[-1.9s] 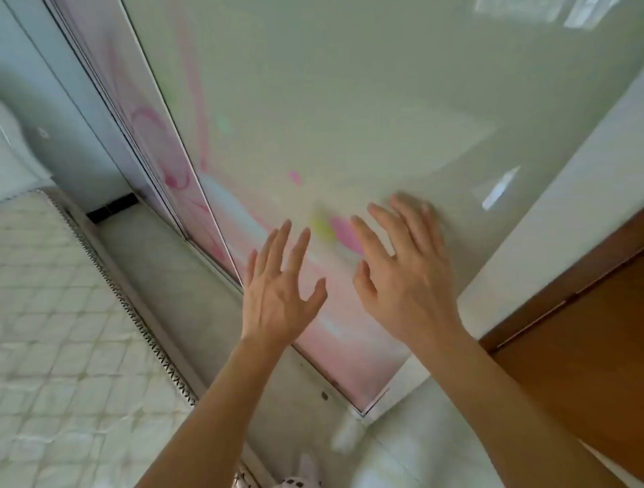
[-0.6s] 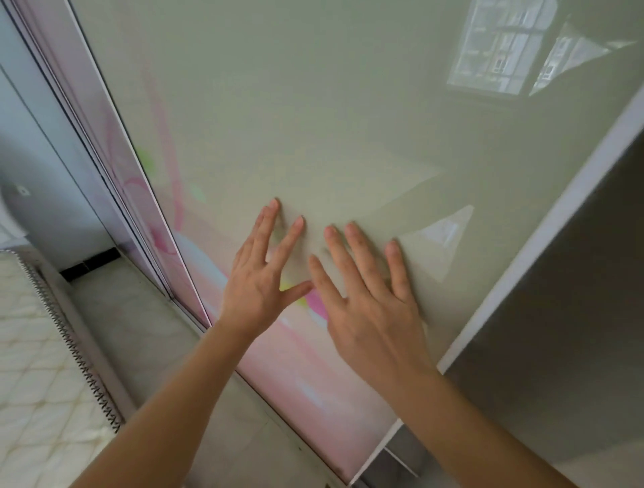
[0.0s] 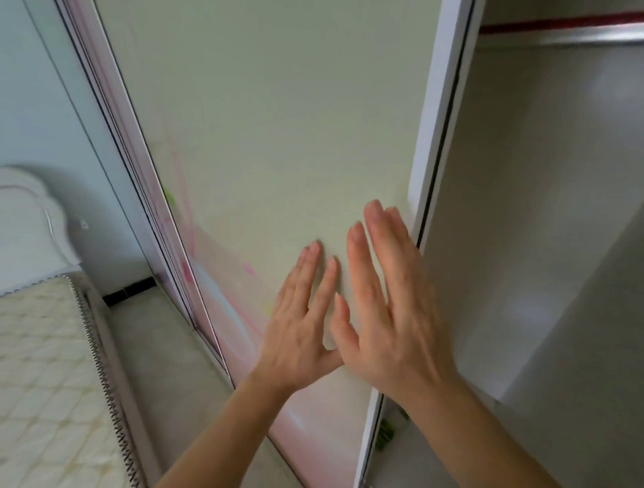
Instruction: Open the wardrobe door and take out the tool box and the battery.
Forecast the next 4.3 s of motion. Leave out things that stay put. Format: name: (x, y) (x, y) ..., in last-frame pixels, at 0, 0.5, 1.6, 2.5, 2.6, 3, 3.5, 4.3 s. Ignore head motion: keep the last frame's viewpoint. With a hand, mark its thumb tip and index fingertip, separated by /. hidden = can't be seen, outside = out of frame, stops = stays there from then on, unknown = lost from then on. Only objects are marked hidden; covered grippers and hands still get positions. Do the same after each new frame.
glossy sliding wardrobe door with pink pattern: (287, 201) (285, 203) (173, 149) (144, 146) (142, 146) (195, 392) stops
left hand: (351, 313)/(327, 262) (348, 320)/(318, 249) (227, 224)/(205, 181) (190, 197)/(170, 162) (187, 197)/(168, 162) (210, 246)/(204, 216) (300, 341)/(310, 313) (342, 359)/(349, 345)
right hand: (344, 284)/(358, 219) (332, 245)/(392, 176) (197, 169)/(216, 129) (165, 153)/(171, 118) (163, 153)/(169, 119) (228, 211)/(228, 182) (325, 355)/(338, 328) (372, 391)/(386, 385)

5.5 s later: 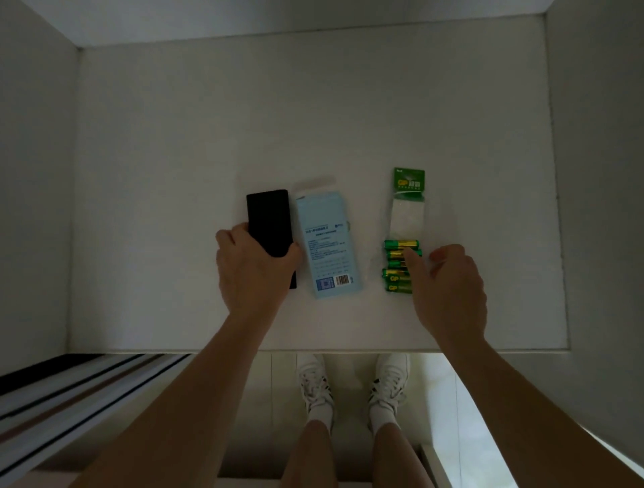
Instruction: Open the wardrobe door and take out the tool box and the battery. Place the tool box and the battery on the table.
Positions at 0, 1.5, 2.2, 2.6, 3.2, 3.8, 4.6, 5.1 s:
black tool box sleeve: (272, 236) (359, 244) (357, 243) (367, 244) (373, 239) hidden hidden hidden
light blue cardboard box: (327, 241) (327, 241) (329, 220) (343, 215) (334, 188) outside hidden hidden
pack of green batteries: (406, 233) (394, 231) (392, 230) (402, 234) (423, 217) outside hidden hidden
left hand: (297, 244)/(251, 229) (369, 246)/(339, 236) (366, 243)/(335, 236) (379, 250)/(343, 238) (387, 251)/(367, 232) unknown
right hand: (411, 251)/(431, 259) (410, 232)/(420, 242) (392, 237)/(408, 246) (403, 242)/(407, 252) (443, 229)/(435, 235) unknown

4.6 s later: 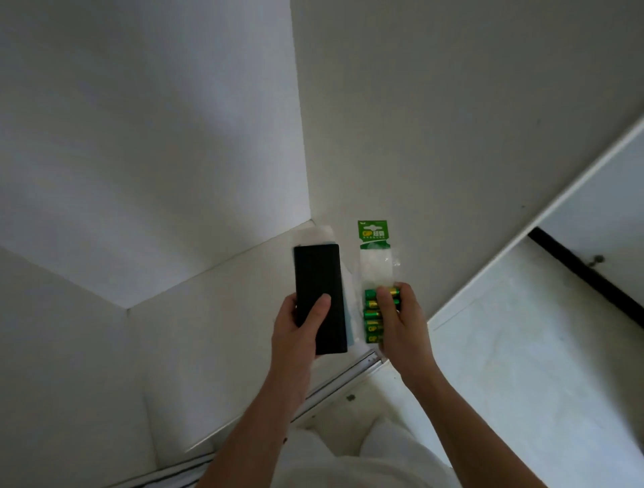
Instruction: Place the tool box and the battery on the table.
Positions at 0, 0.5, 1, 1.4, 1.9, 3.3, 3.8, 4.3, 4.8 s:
black tool box sleeve: (321, 298) (426, 349) (556, 380) outside outside outside hidden hidden hidden
light blue cardboard box: (347, 307) (449, 377) (573, 424) outside outside outside hidden hidden hidden
pack of green batteries: (378, 283) (492, 369) (630, 442) outside outside outside hidden hidden hidden
left hand: (331, 302)/(322, 296) (437, 363)/(428, 346) (584, 400)/(554, 373) outside outside outside unknown
right hand: (380, 288)/(377, 294) (494, 377)/(482, 381) (629, 452)/(612, 451) outside outside outside unknown

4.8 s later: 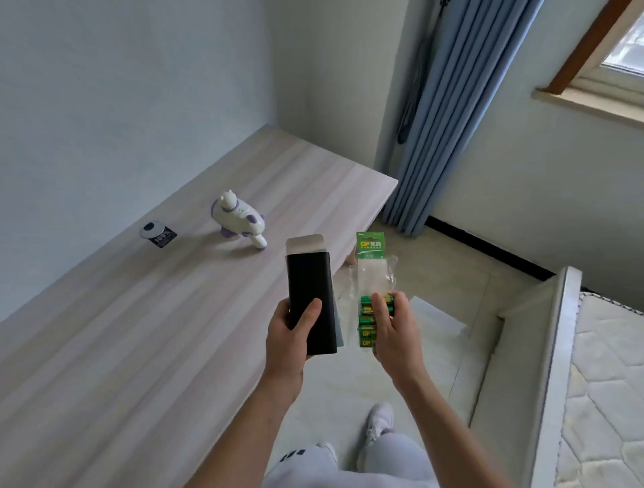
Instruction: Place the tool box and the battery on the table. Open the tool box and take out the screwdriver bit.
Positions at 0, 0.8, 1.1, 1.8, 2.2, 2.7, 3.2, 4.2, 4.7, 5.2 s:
black tool box sleeve: (312, 303) (232, 251) (218, 272) (191, 315) (194, 330) (196, 338) (200, 332) (166, 232) (191, 207) (216, 227)
light blue cardboard box: (338, 320) (252, 214) (235, 236) (153, 303) (159, 321) (161, 330) (199, 311) (162, 252) stops
pack of green batteries: (373, 290) (266, 213) (247, 234) (223, 275) (209, 297) (214, 306) (216, 303) stops
left hand: (319, 303)/(314, 297) (236, 251)/(229, 254) (223, 266)/(216, 279) (196, 314)/(194, 321) (196, 328)/(191, 340) (196, 336)/(186, 352) (202, 331)/(195, 345) (155, 242)/(168, 246) (182, 217)/(194, 221) (198, 229)/(208, 232)
right hand: (375, 297)/(377, 314) (274, 216)/(277, 223) (255, 235)/(261, 240) (226, 274)/(233, 280) (213, 296)/(223, 299) (216, 308)/(229, 303) (220, 307)/(233, 299) (175, 228)/(189, 241) (188, 204)/(207, 221) (194, 213)/(226, 232)

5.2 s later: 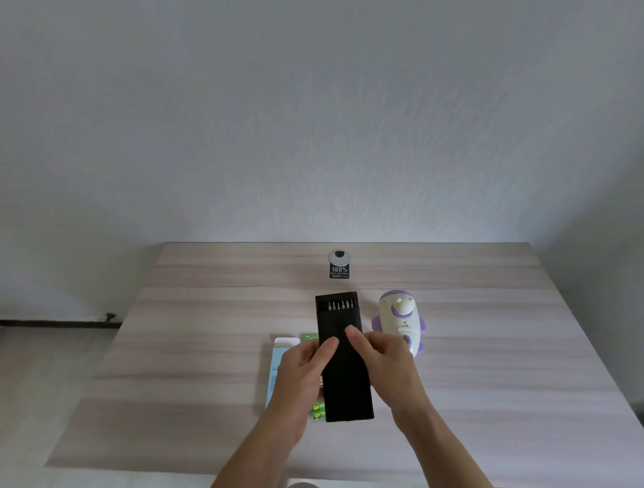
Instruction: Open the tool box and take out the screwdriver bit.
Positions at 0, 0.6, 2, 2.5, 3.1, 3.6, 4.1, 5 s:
black tool box sleeve: (345, 366) (329, 394) (283, 417) (217, 375) (229, 373) (213, 372) stops
black screwdriver bit tray: (337, 304) (322, 320) (245, 344) (150, 339) (171, 353) (211, 335) (288, 326) (282, 343)
silver screwdriver handle: hidden (308, 328) (230, 354) (133, 341) (158, 350) (198, 332) (275, 317) (267, 334)
left hand: (336, 342)/(343, 348) (322, 357)/(329, 358) (255, 355)/(254, 348) (154, 340)/(157, 334) (168, 362)/(175, 352) (206, 343)/(213, 335) (282, 328)/(292, 313) (277, 347)/(284, 331)
right hand: (344, 328)/(358, 365) (330, 342)/(328, 363) (272, 410)/(280, 403) (224, 369)/(229, 364) (233, 370)/(248, 367) (245, 332)/(238, 334) (283, 314)/(280, 304) (266, 323)/(266, 307)

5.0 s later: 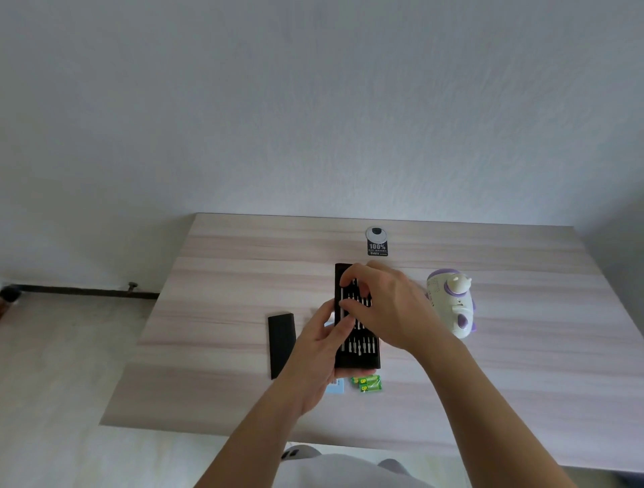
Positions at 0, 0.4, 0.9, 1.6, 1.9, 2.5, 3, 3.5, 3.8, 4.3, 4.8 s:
black screwdriver bit tray: (357, 315) (338, 301) (347, 293) (352, 299) (371, 294) (360, 315) stops
silver screwdriver handle: (341, 306) (323, 310) (334, 317) (351, 328) (345, 324) (333, 341) (335, 333) stops
left hand: (354, 319)/(358, 303) (328, 307)/(340, 290) (338, 288)/(354, 281) (347, 289)/(369, 296) (352, 292)/(371, 290) (341, 307)/(363, 307) (353, 315)/(365, 307) (353, 316)/(365, 308) stops
right hand: (343, 295)/(340, 278) (346, 291)/(361, 272) (347, 290)/(346, 279) (337, 307)/(356, 277) (371, 294)/(366, 280) (372, 311)/(368, 304) (375, 300)/(367, 294) (370, 300)/(363, 300) (360, 304)/(357, 303) (361, 303)/(362, 302) (363, 304)/(365, 305)

